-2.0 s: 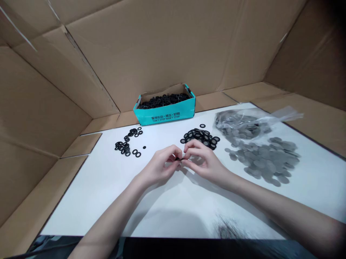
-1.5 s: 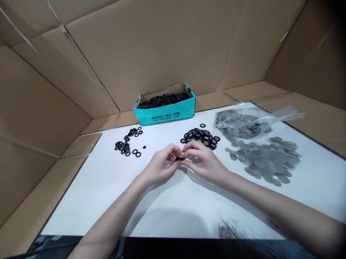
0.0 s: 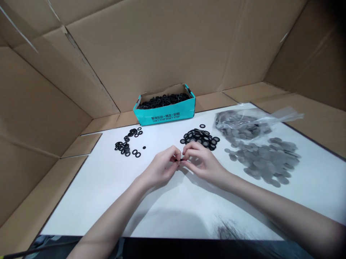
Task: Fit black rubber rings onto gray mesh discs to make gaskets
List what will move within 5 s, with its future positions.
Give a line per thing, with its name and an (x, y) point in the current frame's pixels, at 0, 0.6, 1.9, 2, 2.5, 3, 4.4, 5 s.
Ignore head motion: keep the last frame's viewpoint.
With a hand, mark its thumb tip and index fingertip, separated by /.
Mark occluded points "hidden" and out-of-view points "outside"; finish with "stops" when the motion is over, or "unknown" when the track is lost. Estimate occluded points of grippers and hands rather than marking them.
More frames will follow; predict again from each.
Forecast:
black rubber ring with mesh disc: (182, 160) (180, 160) (182, 160) (182, 160) (182, 160) (183, 161) (201, 134) hidden
left hand: (178, 163)/(178, 164) (178, 162)/(179, 161) (185, 164)/(186, 155) (184, 164)/(186, 154) (185, 163)/(185, 153) (187, 164)/(184, 155) (150, 138)/(150, 131) (136, 150)/(136, 148)
right hand: (183, 160)/(187, 165) (183, 159)/(182, 163) (179, 161)/(185, 164) (179, 161)/(184, 164) (180, 158)/(184, 164) (179, 159)/(184, 164) (203, 135)/(204, 132) (228, 131)/(230, 134)

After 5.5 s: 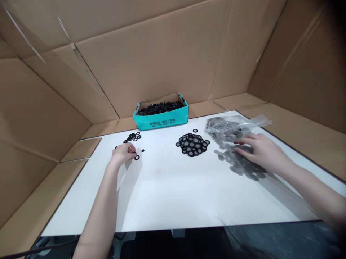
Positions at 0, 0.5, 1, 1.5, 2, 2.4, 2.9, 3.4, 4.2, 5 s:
black rubber ring: (134, 153) (134, 152) (136, 147) (171, 157) (176, 159) stops
gray mesh disc: hidden (233, 146) (235, 141) (174, 156) (177, 159) stops
left hand: (134, 155)/(134, 152) (135, 154)/(135, 151) (139, 147)/(138, 147) (173, 158)/(169, 157) (180, 162)/(174, 160) (179, 162)/(176, 159) (175, 159)/(176, 158) (174, 161)/(177, 161) (174, 162)/(179, 161) (175, 164)/(179, 162)
right hand: (234, 148)/(234, 145) (235, 147)/(232, 146) (232, 140)/(237, 145) (175, 154)/(176, 157) (177, 158)/(179, 163) (178, 163)/(180, 168) (179, 163)/(185, 166) stops

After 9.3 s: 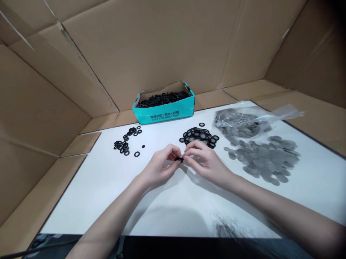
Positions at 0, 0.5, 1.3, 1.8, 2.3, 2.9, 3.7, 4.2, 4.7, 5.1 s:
black rubber ring: (180, 159) (180, 160) (182, 160) (183, 161) (184, 161) (184, 158) (184, 159) (186, 152) (198, 134) hidden
gray mesh disc: (180, 159) (180, 160) (182, 160) (183, 161) (184, 161) (184, 158) (184, 159) (186, 152) (198, 134) hidden
left hand: (179, 162)/(179, 159) (180, 163)/(181, 162) (187, 167)/(183, 154) (190, 166)/(188, 157) (187, 164)/(188, 156) (182, 163)/(191, 153) (186, 166)/(192, 152) (173, 156)/(186, 148) (152, 139)/(157, 132) (142, 136)/(147, 128)
right hand: (185, 157)/(185, 162) (185, 161)/(188, 165) (182, 159)/(183, 162) (180, 161)/(184, 164) (181, 160)/(183, 162) (181, 159)/(182, 161) (181, 158)/(183, 161) (187, 152)/(186, 153) (200, 133)/(202, 134) (205, 128)/(203, 131)

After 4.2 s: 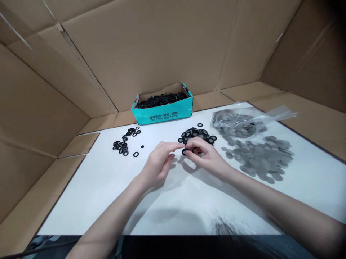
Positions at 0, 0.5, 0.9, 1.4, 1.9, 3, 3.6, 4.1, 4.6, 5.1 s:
black rubber ring: (185, 152) (196, 134) hidden hidden hidden hidden hidden hidden hidden hidden
gray mesh disc: (185, 152) (196, 134) hidden hidden hidden hidden hidden hidden hidden hidden
black rubber ring: hidden hidden hidden hidden hidden (136, 139) (167, 148) (179, 158) (180, 159) (181, 156)
gray mesh disc: hidden hidden hidden hidden hidden (242, 139) (180, 146) (180, 154) stops
left hand: (172, 156)/(185, 148) (151, 139)/(156, 132) (141, 136)/(146, 128) (133, 140)/(134, 135) (136, 139)/(136, 137) (136, 139)/(137, 135) (168, 151)/(168, 144) (182, 164)/(180, 151) (186, 165)/(179, 154) (183, 158)/(177, 155)
right hand: (185, 151)/(185, 153) (198, 133)/(200, 134) (203, 128)/(201, 131) (215, 128)/(209, 125) (252, 142)/(252, 142) (243, 140)/(244, 141) (181, 146)/(181, 148) (181, 155)/(182, 151) (182, 157)/(184, 158) (184, 156)/(181, 157)

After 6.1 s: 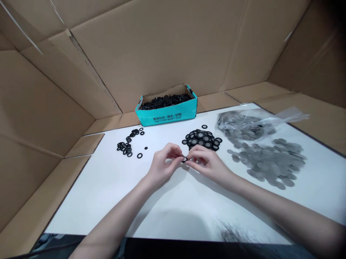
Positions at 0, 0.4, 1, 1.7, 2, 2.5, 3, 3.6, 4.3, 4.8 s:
left hand: (184, 157)/(181, 156) (181, 161)/(183, 161) (182, 161)/(187, 164) (184, 159)/(184, 157) (182, 160)/(186, 160) (181, 160)/(185, 158) (184, 161)/(186, 158) (183, 161)/(189, 158) (185, 161)/(186, 158) (183, 164)/(185, 159)

